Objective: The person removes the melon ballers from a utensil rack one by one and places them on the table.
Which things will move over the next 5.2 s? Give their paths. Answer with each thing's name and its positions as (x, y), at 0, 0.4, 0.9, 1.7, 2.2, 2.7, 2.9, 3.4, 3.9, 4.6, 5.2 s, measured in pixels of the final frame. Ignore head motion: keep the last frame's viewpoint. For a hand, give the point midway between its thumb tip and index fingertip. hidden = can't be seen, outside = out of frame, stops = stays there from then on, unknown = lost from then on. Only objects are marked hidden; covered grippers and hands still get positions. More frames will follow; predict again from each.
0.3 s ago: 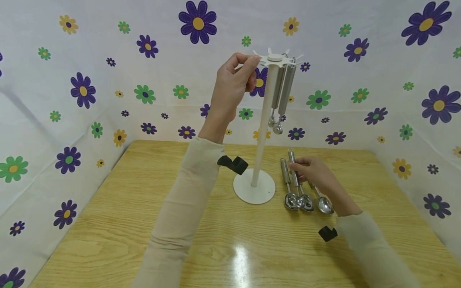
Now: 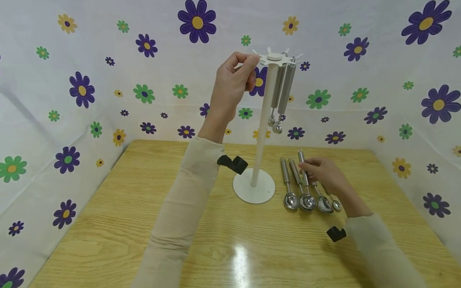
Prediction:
steel melon baller: (304, 178) (318, 179) (336, 182) (343, 185) (340, 184) (336, 185) stops
right hand: (298, 163) (311, 164) (327, 167) (334, 170) (331, 170) (327, 171) (326, 172) (329, 170) (335, 161) (350, 129) (383, 85)

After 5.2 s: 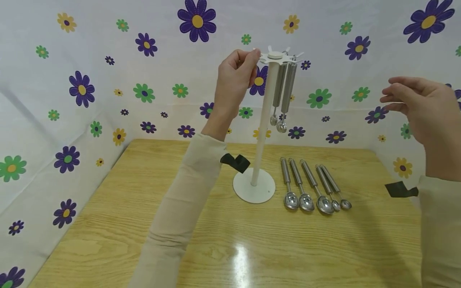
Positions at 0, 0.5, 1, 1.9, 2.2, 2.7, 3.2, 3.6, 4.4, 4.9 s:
steel melon baller: (287, 96) (287, 96) (287, 96) (282, 97) (277, 97) (275, 97) (318, 93) (335, 99) (324, 114) (313, 136)
right hand: (385, 85) (383, 81) (352, 81) (285, 83) (277, 84) (274, 84) (308, 83) (326, 87) (315, 103) (304, 123)

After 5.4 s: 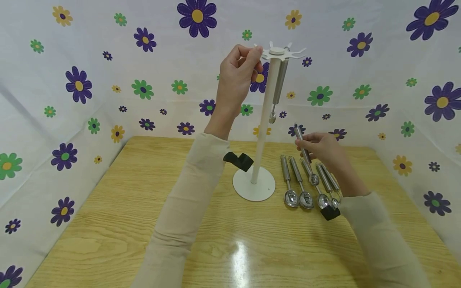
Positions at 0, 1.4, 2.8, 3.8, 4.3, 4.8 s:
steel melon baller: (305, 156) (315, 175) (353, 181) (348, 185) stops
right hand: (296, 142) (303, 161) (339, 167) (336, 171) (334, 173) (336, 168)

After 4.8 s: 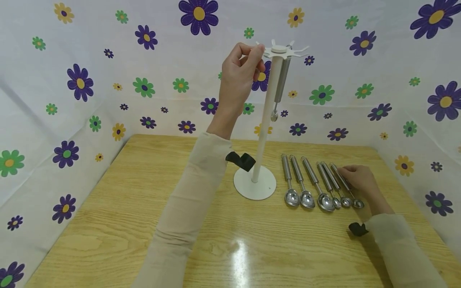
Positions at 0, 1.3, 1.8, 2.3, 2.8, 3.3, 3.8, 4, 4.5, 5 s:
right hand: (338, 167) (359, 110) (396, 68) (400, 61) (378, 66) (331, 70) (300, 74) (291, 74) (275, 77) (272, 78)

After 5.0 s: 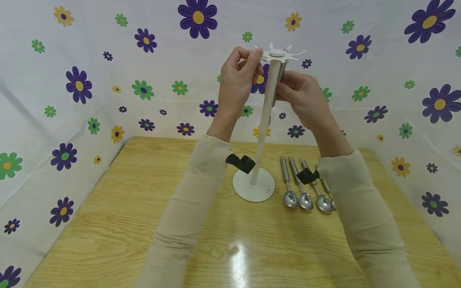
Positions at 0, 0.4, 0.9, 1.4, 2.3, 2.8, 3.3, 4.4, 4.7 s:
small steel melon baller: (276, 91) (300, 81) (323, 84) (322, 97) (299, 145) (290, 165) (284, 174) (298, 175) (312, 179)
right hand: (270, 81) (291, 77) (314, 77) (313, 90) (290, 135) (281, 155) (277, 162) (289, 164) (301, 164)

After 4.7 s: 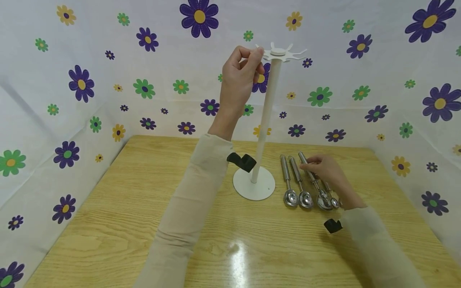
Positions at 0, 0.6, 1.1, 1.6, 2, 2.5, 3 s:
small steel melon baller: (313, 178) (339, 175) (354, 177) (359, 178) (358, 180) (355, 186) hidden
right hand: (301, 163) (328, 163) (343, 164) (348, 166) (346, 169) (343, 175) unknown

